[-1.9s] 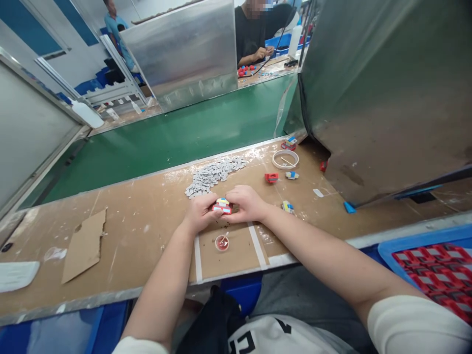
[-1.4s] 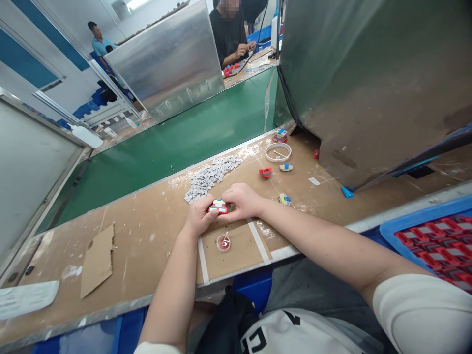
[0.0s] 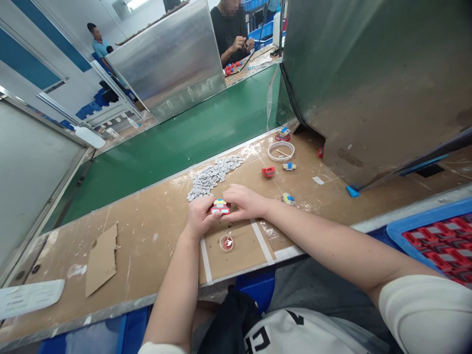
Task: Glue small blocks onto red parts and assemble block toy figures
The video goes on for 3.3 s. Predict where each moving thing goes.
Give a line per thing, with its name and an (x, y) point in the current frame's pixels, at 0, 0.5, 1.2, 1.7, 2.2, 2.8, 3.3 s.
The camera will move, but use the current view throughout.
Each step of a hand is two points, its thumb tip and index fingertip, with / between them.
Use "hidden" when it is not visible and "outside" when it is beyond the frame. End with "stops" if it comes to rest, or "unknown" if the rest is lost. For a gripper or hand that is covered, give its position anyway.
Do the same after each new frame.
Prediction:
red, blue and yellow block toy figure: (220, 207) (218, 207) (217, 197) (213, 199) (213, 196) (213, 191) (239, 135)
left hand: (221, 211)/(213, 213) (219, 211)/(210, 213) (220, 210)/(216, 185) (223, 208)/(213, 188) (223, 201)/(211, 188) (220, 199)/(209, 181) (219, 195)/(220, 191)
right hand: (217, 220)/(231, 209) (216, 219)/(231, 209) (216, 209)/(216, 198) (217, 206)/(217, 200) (220, 202)/(215, 200) (214, 198)/(215, 190) (230, 140)/(239, 136)

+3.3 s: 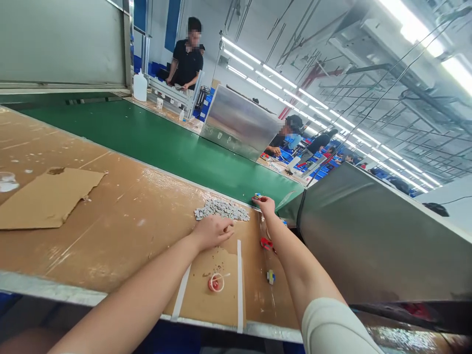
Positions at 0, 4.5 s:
red plastic toy body part: (266, 244) (218, 227)
right hand: (251, 197)/(257, 199) (241, 251)/(243, 261)

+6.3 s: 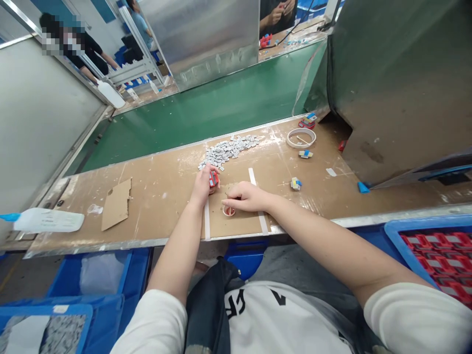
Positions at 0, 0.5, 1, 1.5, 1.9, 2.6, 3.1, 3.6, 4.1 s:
red plastic toy body part: (214, 179) (216, 181) (220, 180) (222, 180) (222, 180) (219, 178) (211, 174) (205, 176) (209, 173)
thin glue applicator stick: (230, 206) (229, 178) (230, 175) (230, 176) (229, 175) (230, 181) (232, 206) stops
left hand: (211, 161)/(219, 173) (216, 166)/(221, 174) (222, 166)/(220, 177) (224, 167)/(221, 178) (225, 166)/(220, 179) (220, 163)/(220, 175) (206, 159)/(212, 169) (201, 161)/(208, 171) (199, 162)/(212, 167)
right hand: (222, 204)/(236, 210) (234, 168)/(243, 182) (233, 169)/(243, 181) (231, 170)/(245, 181) (230, 170)/(245, 180) (232, 173)/(247, 183) (224, 179)/(234, 187) (223, 175)/(224, 176) (216, 172)/(218, 174)

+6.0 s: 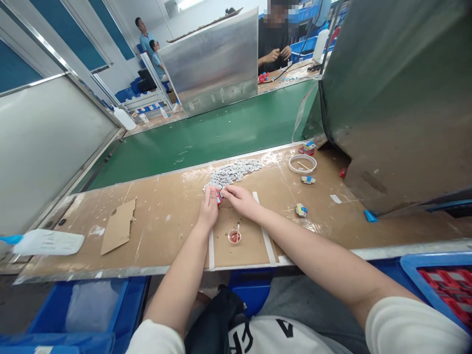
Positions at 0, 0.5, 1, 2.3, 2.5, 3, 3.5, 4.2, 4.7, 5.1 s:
red plastic toy body part: (218, 196) (218, 198) (217, 199) (217, 200) (217, 201) (216, 204) (217, 204) (219, 200) (218, 199) (206, 196)
right hand: (222, 191)/(228, 199) (221, 194)/(230, 201) (221, 197)/(225, 203) (219, 203)/(222, 207) (219, 202)/(223, 208) (218, 208)/(224, 212) (220, 206)/(226, 211) (223, 199)/(229, 204) (222, 203)/(224, 205) (230, 214)/(245, 220)

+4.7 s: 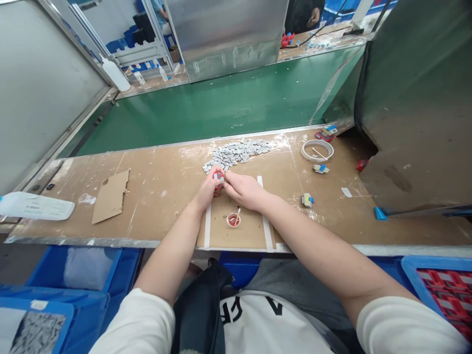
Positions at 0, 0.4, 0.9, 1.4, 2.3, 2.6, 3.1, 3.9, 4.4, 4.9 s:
red plastic toy body part: (219, 179) (206, 174) (218, 173) (222, 178) (230, 186) stops
thin glue applicator stick: (237, 214) (237, 214) (237, 217) (233, 216) (241, 183) (239, 182) (239, 182) (233, 215) (239, 197) (238, 180)
left hand: (223, 182)/(222, 176) (204, 168)/(210, 172) (222, 175)/(218, 165) (234, 186)/(223, 173) (239, 197)/(233, 183) (237, 197)/(233, 184) (237, 198)/(232, 185) (240, 193)/(231, 178) stops
right hand: (223, 184)/(225, 187) (232, 196)/(246, 204) (236, 219)/(250, 220) (231, 214)/(240, 217) (245, 176)/(257, 187) (241, 178)/(252, 188) (240, 183)/(252, 191) (233, 212)/(246, 217) (236, 189)/(256, 198) (238, 178)/(253, 189)

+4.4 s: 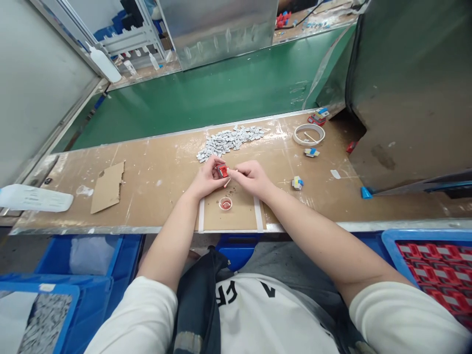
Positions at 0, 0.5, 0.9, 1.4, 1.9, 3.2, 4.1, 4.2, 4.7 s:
thin glue applicator stick: (229, 181) (228, 165) (228, 166) (225, 198) (229, 181) (231, 170) (229, 168) (229, 167) (230, 171)
right hand: (226, 173)/(246, 181) (228, 163)/(244, 174) (230, 165)/(245, 174) (224, 198)/(239, 200) (228, 172)/(246, 180) (231, 163)/(248, 172) (230, 165)/(245, 174) (230, 165)/(245, 174) (229, 168)/(247, 177)

